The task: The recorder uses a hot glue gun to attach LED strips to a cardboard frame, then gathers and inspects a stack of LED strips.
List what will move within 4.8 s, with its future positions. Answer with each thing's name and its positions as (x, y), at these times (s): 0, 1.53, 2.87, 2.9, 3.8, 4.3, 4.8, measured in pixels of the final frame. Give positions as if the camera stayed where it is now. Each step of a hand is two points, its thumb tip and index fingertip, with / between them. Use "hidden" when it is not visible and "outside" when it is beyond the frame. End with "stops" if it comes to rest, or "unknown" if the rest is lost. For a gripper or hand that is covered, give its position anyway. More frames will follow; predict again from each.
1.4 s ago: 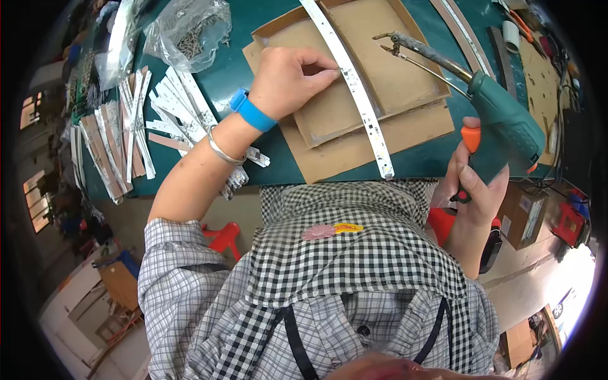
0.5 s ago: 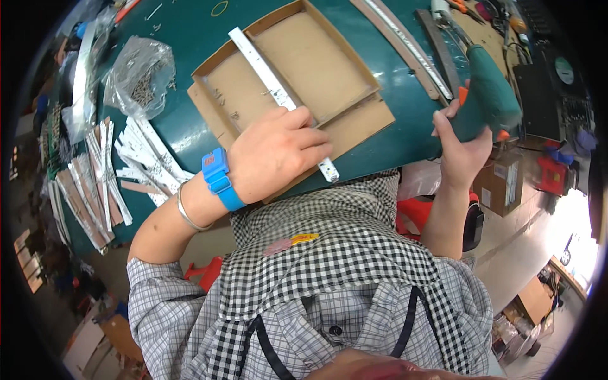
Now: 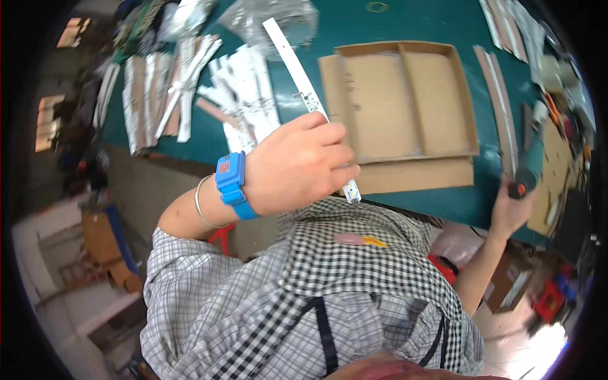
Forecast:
green soldering gun: (530, 160) (521, 153) (492, 165) (492, 166) (496, 163) (461, 135) (459, 137)
white LED strip: hidden (491, 114) (410, 115) stops
left hand: (328, 182)/(348, 170) (355, 102)/(358, 104) (374, 120)/(377, 115) (374, 121)/(377, 115) (382, 140)/(388, 130) (410, 165)/(435, 148) (415, 169)/(423, 161)
right hand: (510, 175)/(530, 172) (494, 176)/(518, 169) (446, 186)/(470, 172) (446, 186)/(471, 172) (452, 185)/(467, 180) (422, 170)/(437, 153) (424, 170)/(439, 154)

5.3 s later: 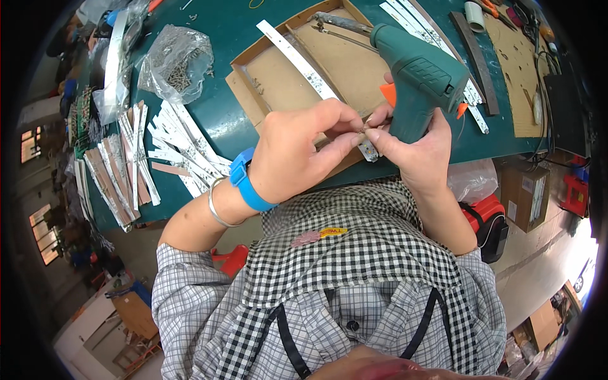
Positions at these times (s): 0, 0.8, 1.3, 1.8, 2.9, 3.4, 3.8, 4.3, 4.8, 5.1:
green soldering gun: (413, 65) (425, 68) (428, 71) (439, 72) (431, 79) (435, 77) (445, 87) (444, 91) (427, 96) (478, 100)
left hand: (353, 138)/(350, 124) (349, 137)/(352, 126) (349, 134)/(354, 124) (307, 131)/(311, 117) (357, 141)/(352, 116) (338, 135)/(343, 124) (298, 83)/(297, 75) (298, 82)/(297, 75) (302, 81)/(302, 74) (304, 79)/(303, 72)
right hand: (369, 135)/(387, 86) (369, 140)/(392, 83) (370, 143)/(395, 84) (382, 134)/(407, 80) (371, 132)/(385, 122) (373, 133)/(399, 82) (397, 140)/(415, 94) (399, 145)/(418, 97) (402, 156)/(414, 112) (450, 164)/(470, 119)

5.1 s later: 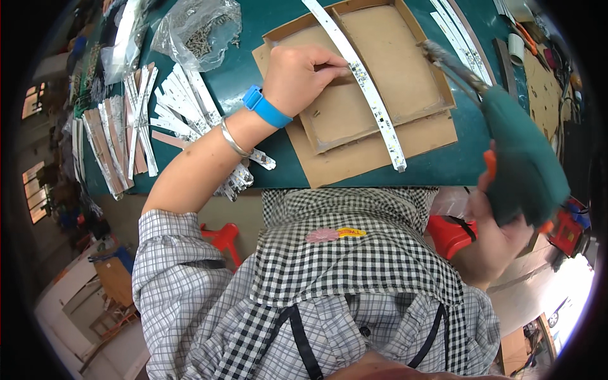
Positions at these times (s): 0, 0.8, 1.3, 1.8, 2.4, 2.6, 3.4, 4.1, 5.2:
green soldering gun: (513, 138) (460, 117) (462, 115) (431, 107) (429, 111) (445, 106) (468, 126) (464, 123) (473, 123)
left hand: (341, 69)/(341, 62) (343, 67)/(344, 61) (347, 66)/(349, 59) stops
right hand: (475, 190)/(501, 152) (427, 174)/(445, 134) (429, 172)/(446, 134) (395, 148)/(414, 125) (387, 151)/(403, 116) (395, 142)/(411, 122) (432, 181)/(454, 139) (432, 178)/(447, 148) (440, 175)/(461, 136)

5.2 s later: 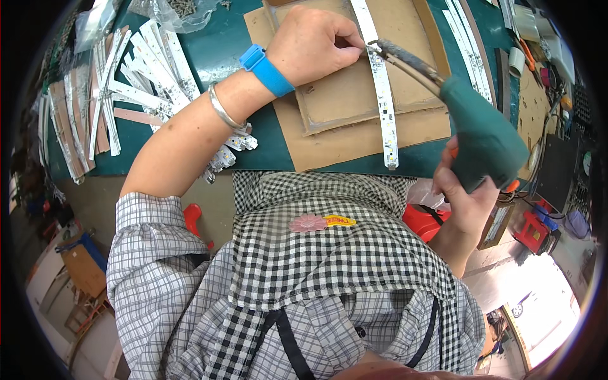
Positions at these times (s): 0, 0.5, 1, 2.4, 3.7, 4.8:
green soldering gun: (475, 123) (450, 122) (462, 114) (533, 146) (495, 95) (415, 83)
white LED strip: hidden hidden hidden hidden (478, 82) (353, 75)
left hand: (356, 46)/(358, 41) (357, 45)/(361, 39) (346, 40)/(351, 28) (180, 148)/(191, 131) (304, 86)/(305, 82) (321, 75)/(319, 69)
right hand: (438, 169)/(460, 133) (401, 151)/(422, 127) (401, 141)/(431, 117) (493, 139)/(513, 139) (474, 120)/(501, 107) (379, 128)/(408, 94)

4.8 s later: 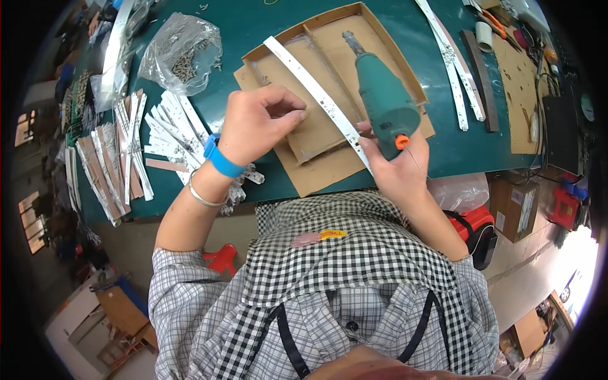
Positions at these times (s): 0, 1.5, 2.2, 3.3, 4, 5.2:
green soldering gun: (383, 95) (387, 100) (427, 123) (454, 113) (495, 83) (430, 94)
white LED strip: (328, 104) (330, 108) (334, 108) (334, 108) (334, 106) (233, 127)
white LED strip: hidden hidden hidden hidden (457, 61) (339, 89)
left hand: (300, 113)/(298, 108) (309, 105)/(308, 96) (313, 103)/(312, 95) (313, 103)/(312, 94) (359, 171)/(386, 157) (265, 91)/(260, 84)
right hand: (362, 145)/(379, 107) (365, 145)/(378, 113) (410, 179)/(423, 136) (428, 170)/(433, 125) (470, 111)/(492, 98) (383, 142)/(399, 116)

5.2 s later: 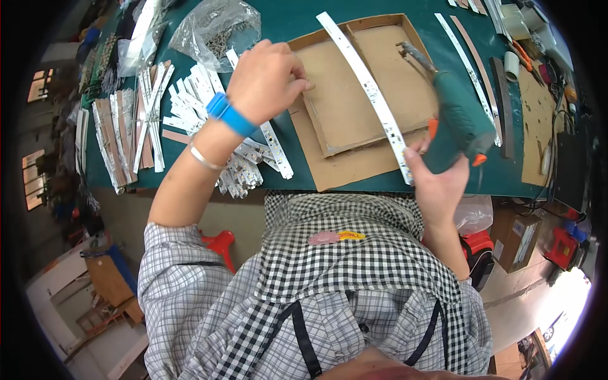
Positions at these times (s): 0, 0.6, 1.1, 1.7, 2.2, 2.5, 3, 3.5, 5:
green soldering gun: (458, 112) (441, 127) (453, 128) (420, 136) (428, 137) (449, 136) (438, 130) (450, 109) (436, 126)
left hand: (301, 82)/(297, 74) (308, 86)/(303, 87) (348, 94)/(345, 85) (346, 90)/(350, 82) (344, 92)/(340, 81) (353, 95)/(352, 81) (344, 89)/(342, 81) (383, 146)/(397, 114) (358, 85)/(360, 76)
right hand: (407, 150)/(426, 128) (405, 156)/(430, 131) (409, 160)/(423, 144) (394, 169)/(428, 133) (397, 172)/(423, 137) (408, 160)/(417, 151) (400, 163)/(417, 146) (413, 149)/(421, 138) (399, 160)/(414, 135)

